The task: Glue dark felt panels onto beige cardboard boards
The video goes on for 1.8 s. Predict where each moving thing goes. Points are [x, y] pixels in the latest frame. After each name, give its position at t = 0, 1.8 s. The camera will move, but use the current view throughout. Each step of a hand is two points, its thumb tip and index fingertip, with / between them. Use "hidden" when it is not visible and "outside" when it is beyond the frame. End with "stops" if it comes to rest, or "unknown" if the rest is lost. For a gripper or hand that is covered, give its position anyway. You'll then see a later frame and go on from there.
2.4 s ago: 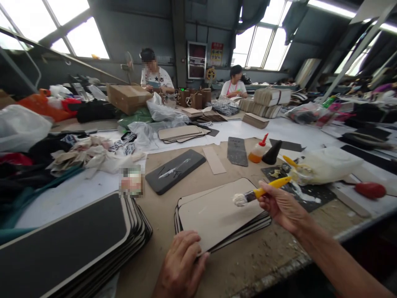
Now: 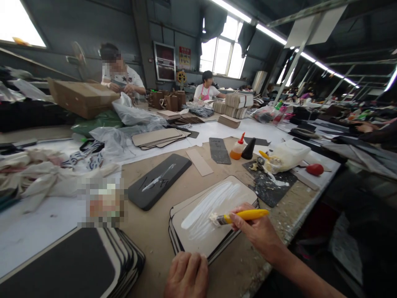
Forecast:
yellow-handled glue brush: [239, 217] [260, 191]
right hand: [233, 210]/[233, 213] [251, 188]/[253, 190]

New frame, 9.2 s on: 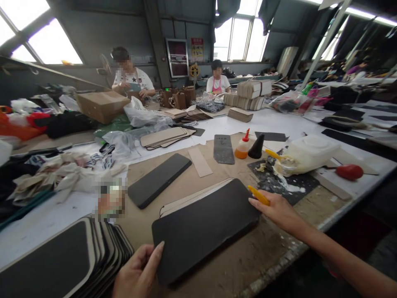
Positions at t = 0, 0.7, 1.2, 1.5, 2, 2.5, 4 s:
yellow-handled glue brush: [262, 198] [251, 195] [249, 194] [247, 194] [257, 191] [256, 196] [250, 198]
beige cardboard board: [202, 201] [202, 201] [202, 201] [202, 201] [202, 201] [203, 220] [190, 228]
dark felt panel: [207, 227] [210, 217] [205, 215] [205, 220] [209, 218] [211, 213] [200, 225]

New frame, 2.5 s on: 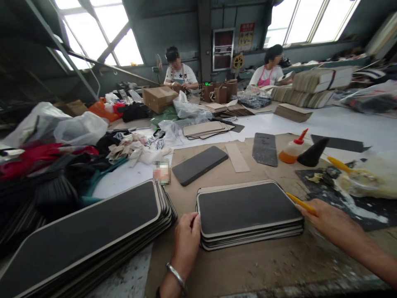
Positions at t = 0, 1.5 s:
beige cardboard board: [248, 208] [237, 209]
dark felt panel: [248, 207] [236, 214]
left hand: [200, 215]/[202, 216] [194, 209]/[194, 218]
right hand: [300, 206]/[305, 217] [285, 211]/[296, 219]

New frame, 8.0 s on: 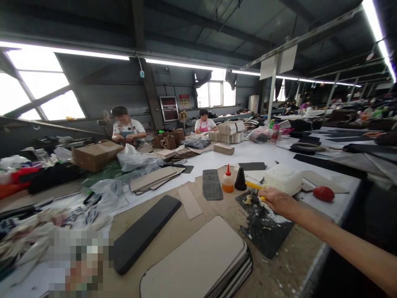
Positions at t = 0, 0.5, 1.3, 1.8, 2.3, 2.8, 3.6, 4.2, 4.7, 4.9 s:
yellow-handled glue brush: [263, 199] [271, 204] [229, 222] outside [249, 244] outside [226, 230] [227, 285] [219, 287] outside
right hand: [261, 198]/[259, 202] [267, 199]/[271, 211] [224, 224]/[226, 223] outside [243, 244]/[244, 243] outside [219, 231]/[223, 230] [219, 290]/[221, 284] [210, 289]/[211, 282] outside

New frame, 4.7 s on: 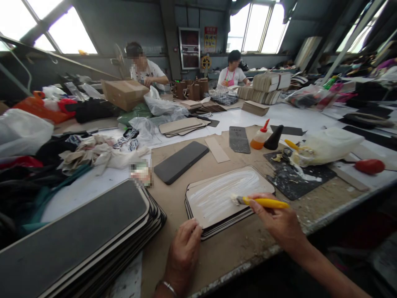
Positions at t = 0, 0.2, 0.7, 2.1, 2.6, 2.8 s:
yellow-handled glue brush: [259, 202] [227, 213] [285, 186] [193, 158] [193, 154] [211, 169]
dark felt panel: [181, 161] [181, 161] [181, 161] [179, 158] [181, 153] [194, 163]
right hand: [252, 201]/[250, 198] [222, 215]/[219, 214] [280, 185]/[280, 185] [190, 159]/[189, 163] [189, 155]/[188, 157] [206, 165]/[205, 170]

